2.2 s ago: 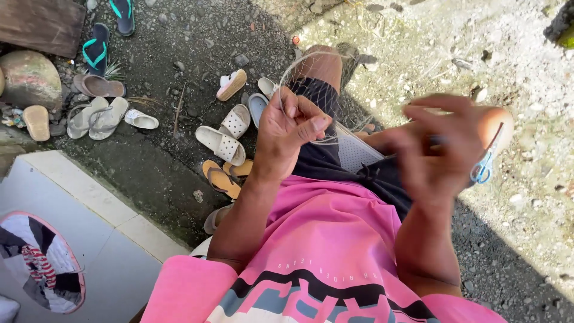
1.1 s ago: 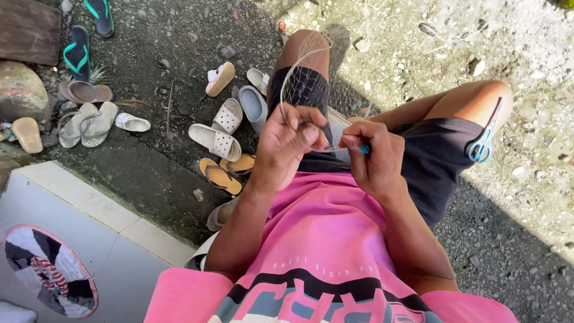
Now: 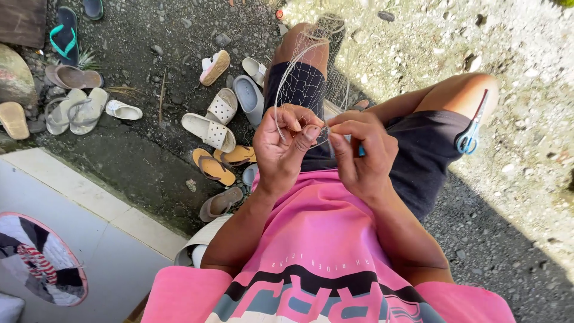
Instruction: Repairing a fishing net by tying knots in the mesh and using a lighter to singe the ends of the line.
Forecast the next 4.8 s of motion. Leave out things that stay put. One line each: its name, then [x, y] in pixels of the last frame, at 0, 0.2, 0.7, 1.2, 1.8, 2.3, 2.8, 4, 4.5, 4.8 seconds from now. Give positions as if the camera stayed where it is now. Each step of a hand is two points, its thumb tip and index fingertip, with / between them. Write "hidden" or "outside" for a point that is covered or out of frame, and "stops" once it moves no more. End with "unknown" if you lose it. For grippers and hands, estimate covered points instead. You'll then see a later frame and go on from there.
fishing net with white edge line: [309, 79] [311, 72] [306, 73] [294, 44] [262, 30] outside outside [346, 75] [343, 97] [358, 100]
blue netting needle: [361, 150] [397, 113] [339, 117] [296, 120] [259, 105] [275, 48] [300, 70] [327, 134] [322, 142] [347, 160]
blue-handled scissors: [471, 131] [471, 131] [471, 131] [481, 101] hidden hidden hidden hidden [439, 158] [496, 198]
gray plastic stool: [332, 115] [332, 115] [332, 115] [332, 115] [323, 131] [339, 111] [343, 129] [326, 178] stops
left hand: [314, 126]/[298, 128] [316, 115]/[300, 119] [318, 104]/[303, 116] [287, 86]/[275, 102] [249, 67]/[238, 87] [267, 0]/[251, 25] [293, 18]/[275, 45] [335, 103]/[317, 116] [328, 111]/[312, 122] [349, 120]/[330, 136]
right hand: [332, 132]/[332, 125] [375, 120]/[379, 87] [340, 156]/[309, 126] [471, 97]/[490, 102] [330, 124]/[350, 126] [326, 161]/[330, 139] [321, 167]/[321, 146] [448, 126]/[454, 118] [442, 125]/[460, 116] [355, 204]/[397, 153]

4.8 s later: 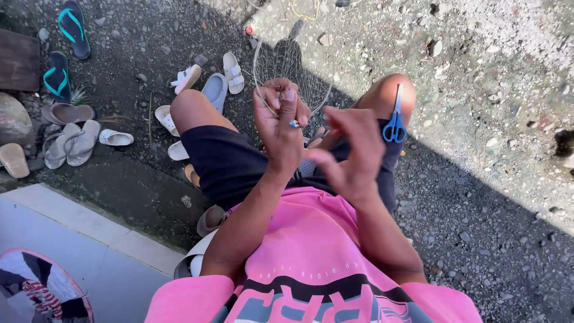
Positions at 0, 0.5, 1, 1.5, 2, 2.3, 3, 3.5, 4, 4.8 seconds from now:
fishing net with white edge line: [291, 70] [277, 71] [268, 65] [272, 68] [267, 72] [267, 72] [262, 72] [262, 67] [270, 70] [257, 67]
blue netting needle: [294, 124] [403, 119] [297, 106] [256, 165] [291, 139] [291, 124] [386, 174] [341, 180] [301, 149] [363, 140]
left hand: [289, 89]/[276, 104] [283, 106]/[267, 112] [272, 115]/[257, 120] [278, 118]/[260, 118] [274, 112]/[255, 114] [271, 110]/[253, 112] [272, 115]/[255, 117] [265, 110]/[253, 113] [267, 114]/[258, 120] [250, 113]/[230, 108]
right hand: [301, 155]/[328, 107] [412, 129]/[390, 104] [294, 106]/[299, 103] [255, 215]/[237, 223] [285, 143]/[300, 96] [286, 126]/[302, 85] [383, 191]/[400, 171] [325, 177]/[308, 182] [283, 126]/[274, 128] [324, 135]/[323, 146]

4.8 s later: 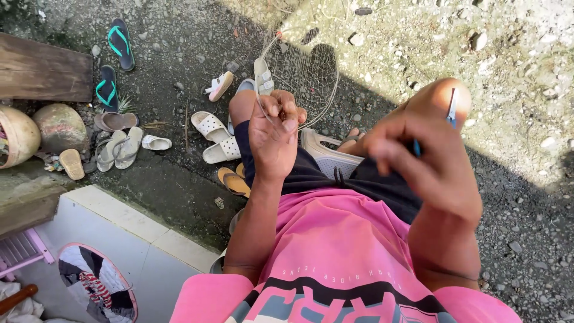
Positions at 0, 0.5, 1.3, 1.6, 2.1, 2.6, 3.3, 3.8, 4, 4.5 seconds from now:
fishing net with white edge line: [300, 76] [302, 75] [314, 82] [299, 68] [299, 77] [300, 88] [315, 84] [307, 87] [297, 90] [299, 85]
blue netting needle: [417, 148] [344, 105] [306, 129] [314, 163] [327, 212] [415, 123] [333, 123] [287, 269] [297, 225] [322, 126]
left hand: [293, 121]/[274, 117] [286, 110]/[277, 126] [300, 103]/[286, 114] [285, 101]/[270, 110] [291, 104]/[269, 112] [264, 114]/[283, 119] [318, 134]/[294, 145] [317, 138]/[286, 139] [284, 122]/[277, 137] [289, 112]/[282, 132]
right hand: [375, 143]/[371, 154] [324, 106]/[324, 96] [300, 153]/[284, 151] [335, 122]/[343, 86] [320, 203]/[292, 194] [408, 137]/[399, 81] [339, 122]/[340, 119] [273, 284]/[261, 285] [331, 159]/[331, 164] [323, 121]/[328, 123]

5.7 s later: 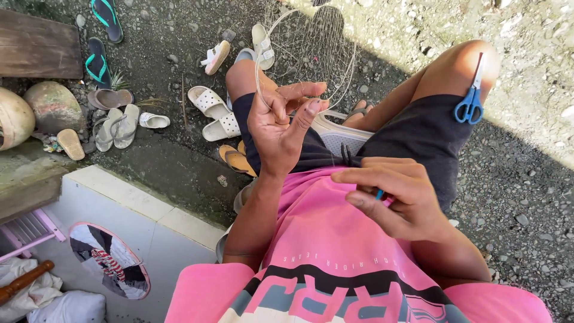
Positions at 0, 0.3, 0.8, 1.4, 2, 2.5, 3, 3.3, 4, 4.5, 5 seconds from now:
fishing net with white edge line: [307, 52] [309, 53] [308, 55] [334, 60] [347, 59] [345, 61] [383, 62] [328, 58] [160, 25] [258, 51] [254, 55]
blue netting needle: [380, 194] [377, 193] [371, 165] [380, 106] [384, 120] [409, 171] [428, 270] [403, 255] [281, 206] [296, 223] [324, 227]
left hand: [314, 103]/[284, 114] [318, 99]/[288, 117] [306, 101]/[284, 114] [328, 108]/[304, 133] [348, 98]/[320, 124] [341, 100]/[322, 119] [392, 130]/[333, 154] [329, 113]/[284, 143] [119, 71]/[110, 101] [238, 94]/[226, 119] [256, 109]/[238, 122]
right hand: [348, 197]/[335, 175] [337, 181]/[324, 177] [358, 196]/[339, 150] [375, 99]/[380, 90] [391, 142]/[383, 132] [396, 168]/[383, 158] [403, 250]/[358, 238] [352, 231]/[330, 228] [251, 226]/[232, 175] [269, 219]/[253, 196] [291, 229]/[280, 202]

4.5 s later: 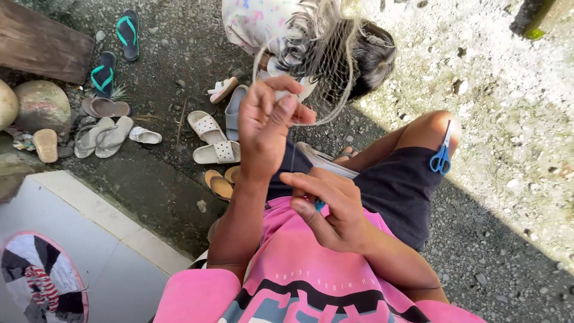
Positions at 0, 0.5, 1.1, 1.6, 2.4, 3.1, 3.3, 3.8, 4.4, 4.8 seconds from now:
fishing net with white edge line: [309, 67] [301, 72] [323, 85] [340, 95] [329, 84] [330, 81] [330, 78] [329, 81] [339, 84] [341, 84]
blue netting needle: [319, 205] [340, 214] [490, 249] [421, 184] [356, 126] [361, 121] [352, 124] [361, 122] [373, 119] [349, 133]
left hand: [287, 96]/[270, 115] [292, 113]/[272, 124] [388, 110]/[361, 116] [341, 126]/[323, 126] [336, 134]/[319, 134] [339, 137]/[323, 134] [338, 138]/[320, 132] [328, 124]/[308, 125] [346, 153]/[310, 136] [332, 121]/[311, 137]
right hand: [295, 200]/[285, 178] [311, 213]/[302, 191] [439, 258]/[439, 211] [396, 194]/[387, 166] [357, 125]/[359, 119] [354, 120]/[361, 117] [348, 130]/[343, 115] [374, 164]/[380, 168] [365, 117]/[372, 114] [347, 133]/[353, 128]

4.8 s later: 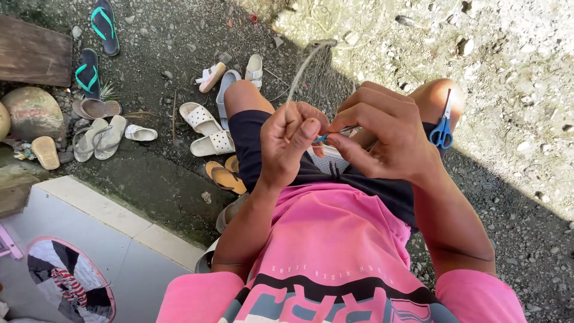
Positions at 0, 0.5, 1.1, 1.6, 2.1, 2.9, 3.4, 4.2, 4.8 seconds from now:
fishing net with white edge line: [318, 79] [311, 65] [308, 67] [309, 77] [312, 84] [307, 83] [302, 81] [302, 80] [297, 80]
blue netting needle: [332, 135] [331, 108] [347, 111] [381, 82] [405, 163] [341, 117] [329, 122] [351, 128] [481, 125]
left hand: [312, 123]/[293, 139] [321, 102]/[293, 115] [314, 115]/[296, 124] [319, 123]/[298, 128] [322, 128]/[298, 133] [316, 136]/[296, 139] [313, 135]/[293, 135] [318, 131]/[283, 136] [306, 125]/[278, 134]
right hand: [328, 135]/[335, 129] [323, 127]/[312, 120] [336, 120]/[336, 116] [357, 92]/[346, 92] [365, 168]/[356, 160] [333, 114]/[345, 112] [334, 113]/[340, 119] [345, 134]/[351, 126] [470, 123]/[449, 112]

